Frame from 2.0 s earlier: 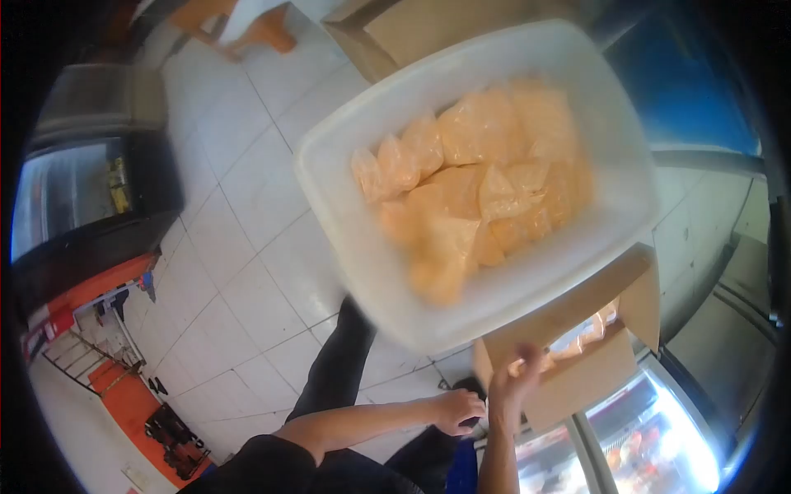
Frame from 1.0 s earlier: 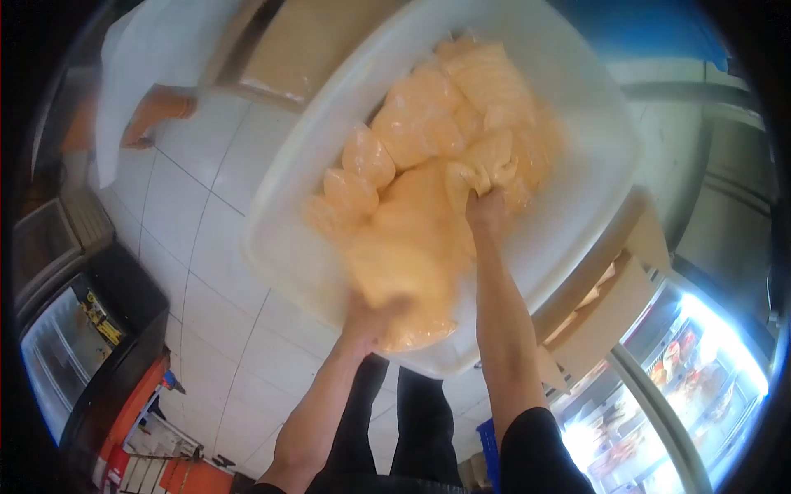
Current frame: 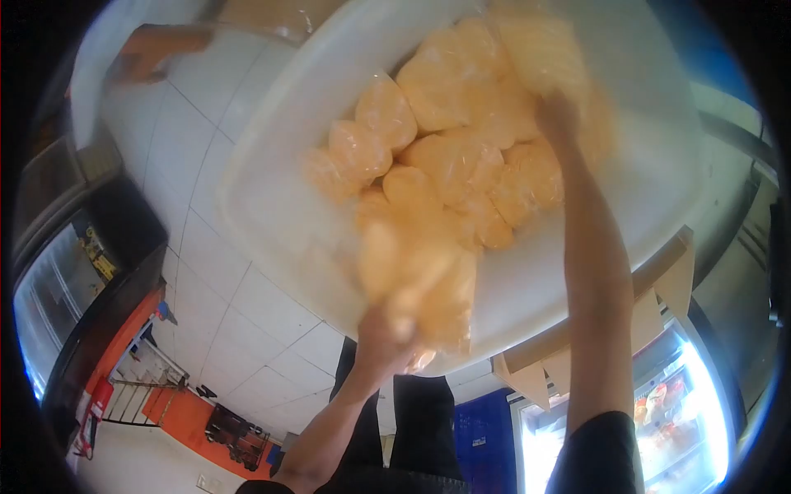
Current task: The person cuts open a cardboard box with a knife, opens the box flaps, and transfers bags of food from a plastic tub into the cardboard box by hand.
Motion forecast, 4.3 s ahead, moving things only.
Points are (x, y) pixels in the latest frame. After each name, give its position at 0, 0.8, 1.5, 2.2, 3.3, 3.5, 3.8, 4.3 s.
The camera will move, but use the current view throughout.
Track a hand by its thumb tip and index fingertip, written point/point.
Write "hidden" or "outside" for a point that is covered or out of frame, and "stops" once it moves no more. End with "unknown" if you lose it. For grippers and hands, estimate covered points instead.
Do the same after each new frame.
bunch of orange food bags: (418, 282) (349, 357) (402, 403) (598, 332) stops
left hand: (408, 310)/(405, 293) (301, 386)/(307, 374) (392, 466)/(392, 436) (586, 415)/(598, 406) (317, 392)/(288, 383) (318, 391)/(289, 381) (320, 388)/(288, 375) (321, 385)/(290, 370)
right hand: (536, 100)/(554, 97) (351, 416)/(344, 406) (436, 477)/(428, 463) (583, 385)/(586, 378) (474, 234)/(491, 226) (516, 218)/(534, 212) (544, 198)/(559, 190) (591, 138)/(602, 139)

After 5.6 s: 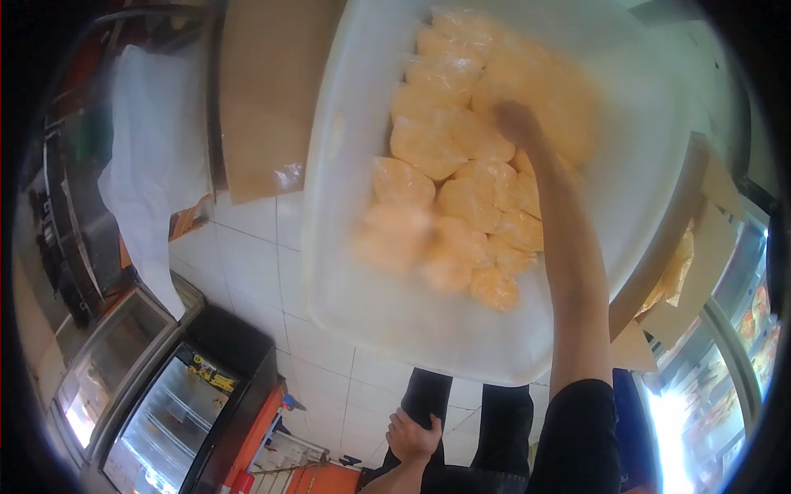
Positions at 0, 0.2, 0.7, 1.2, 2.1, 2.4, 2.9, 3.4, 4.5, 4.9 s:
left hand: (431, 417)/(402, 412) (428, 418)/(400, 412) (423, 419)/(394, 413) (423, 421)/(396, 415) (426, 423)/(400, 419) (429, 423)/(402, 419) (430, 423)/(403, 418) (423, 419)/(397, 414) (413, 413)/(388, 408) (412, 414)/(387, 409)
right hand: (497, 121)/(496, 115) (480, 136)/(484, 124) (472, 174)/(480, 163) (465, 215)/(473, 200) (438, 282)/(437, 274) (387, 276)/(387, 274) (370, 265)/(378, 241) (375, 218)/(390, 188) (391, 93)/(417, 74) (415, 63)/(441, 41)

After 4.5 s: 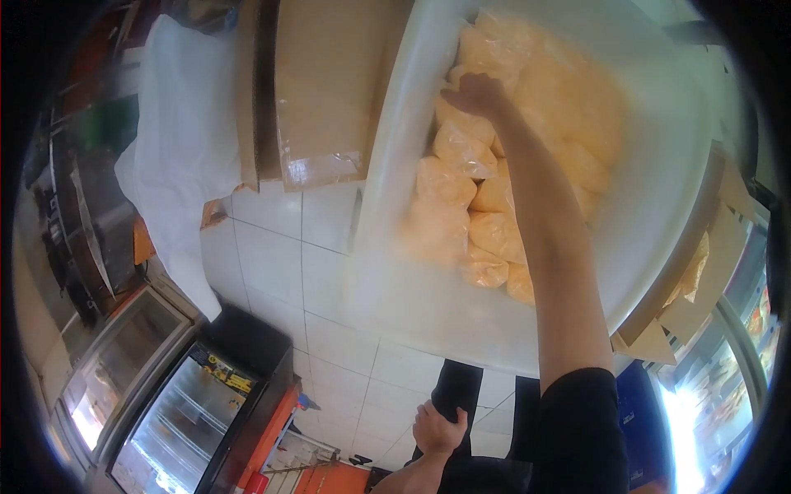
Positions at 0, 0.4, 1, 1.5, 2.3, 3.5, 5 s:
bunch of orange food bags: (690, 274) (690, 274) (690, 274) (690, 274) (668, 287) (632, 301) hidden
bag of orange food: hidden hidden hidden (710, 275) (616, 254) (616, 254) hidden
bag of orange food: hidden hidden hidden hidden (639, 222) (521, 246) (521, 246)
bag of orange food: hidden hidden hidden hidden hidden (583, 301) (434, 221)
bag of orange food: hidden hidden hidden hidden hidden (645, 273) (647, 310)
left hand: (459, 410)/(433, 406) (457, 410)/(431, 407) (455, 407)/(428, 402) (491, 414)/(460, 413) (682, 279)/(678, 252) (678, 327)/(675, 317) (619, 409)/(613, 400)
right hand: (446, 88)/(468, 72) (463, 61)/(485, 41) (663, 303)/(674, 301) (719, 307)/(720, 304) (669, 317)/(671, 311) (679, 286)/(684, 281) (688, 349)/(686, 341)

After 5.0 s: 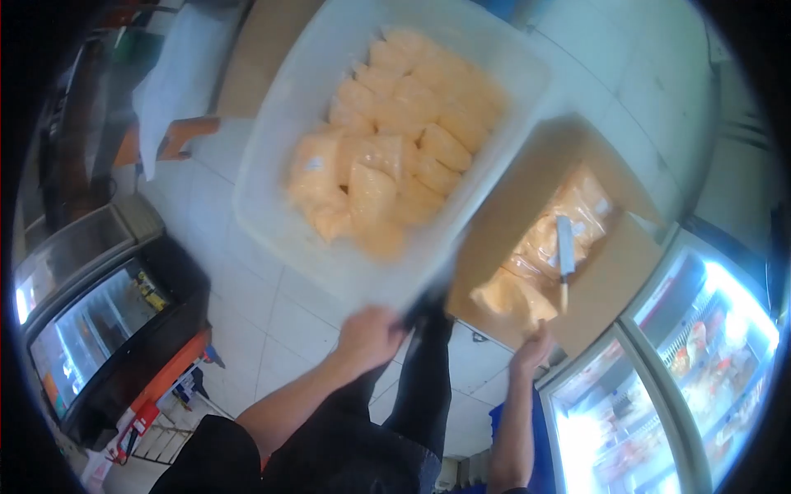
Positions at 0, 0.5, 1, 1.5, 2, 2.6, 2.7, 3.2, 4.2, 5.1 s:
knife with wooden handle: (565, 253) (565, 253) (565, 253) (565, 253) (565, 253) (565, 253) (565, 253) (561, 258) (568, 412) (670, 200)
bag of orange food: (514, 300) (399, 164) (399, 164) (399, 164) (399, 164) hidden hidden hidden hidden hidden
bag of orange food: (532, 223) (532, 223) (524, 225) (540, 297) (446, 375) hidden hidden hidden hidden hidden
bag of orange food: hidden hidden hidden (567, 279) (495, 293) (413, 161) (401, 147) (401, 147) hidden hidden
bag of orange food: (551, 194) (551, 194) (551, 194) (551, 194) (551, 194) (541, 182) (539, 180) (532, 172) (439, 182) (396, 147)
left hand: (398, 326)/(391, 312) (508, 303)/(502, 296) (527, 246)/(513, 240) (557, 292)/(544, 300) (445, 369)/(438, 377) (417, 362)/(419, 351) (436, 372)/(439, 361) (571, 230)/(567, 200) (501, 208)/(458, 219) (388, 414)/(351, 381)
right hand: (537, 325)/(538, 318) (533, 343)/(538, 324) (621, 405)/(622, 392) (581, 337)/(583, 328) (557, 314)/(543, 290) (435, 234)/(455, 222) (480, 256)/(493, 245) (533, 269)/(540, 272) (570, 407)/(571, 406) (583, 335)/(608, 284)

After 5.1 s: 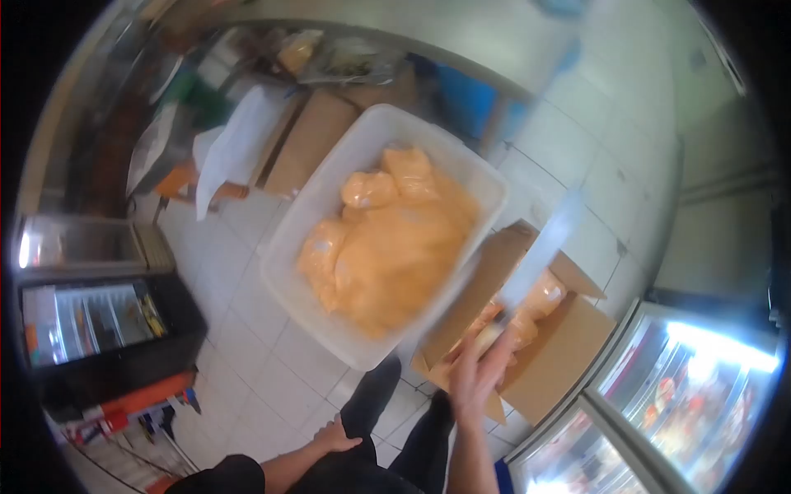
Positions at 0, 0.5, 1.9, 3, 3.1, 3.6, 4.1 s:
knife with wooden handle: (534, 264) (463, 14) hidden hidden hidden hidden hidden
bag of orange food: (544, 294) (544, 294) (544, 294) (533, 296) (534, 305) (487, 303) (483, 246)
left hand: (361, 444)/(333, 416) (347, 424)/(323, 409) (413, 286)/(410, 278) (534, 295)/(518, 290) (540, 308)/(522, 306) (478, 286)/(450, 293) (490, 267)/(482, 250)
right hand: (470, 333)/(491, 313) (467, 61)/(501, 53) (507, 349)/(516, 347) (499, 334)/(511, 323) (502, 336)/(508, 327) (500, 362)/(505, 356) (486, 359)/(503, 356)

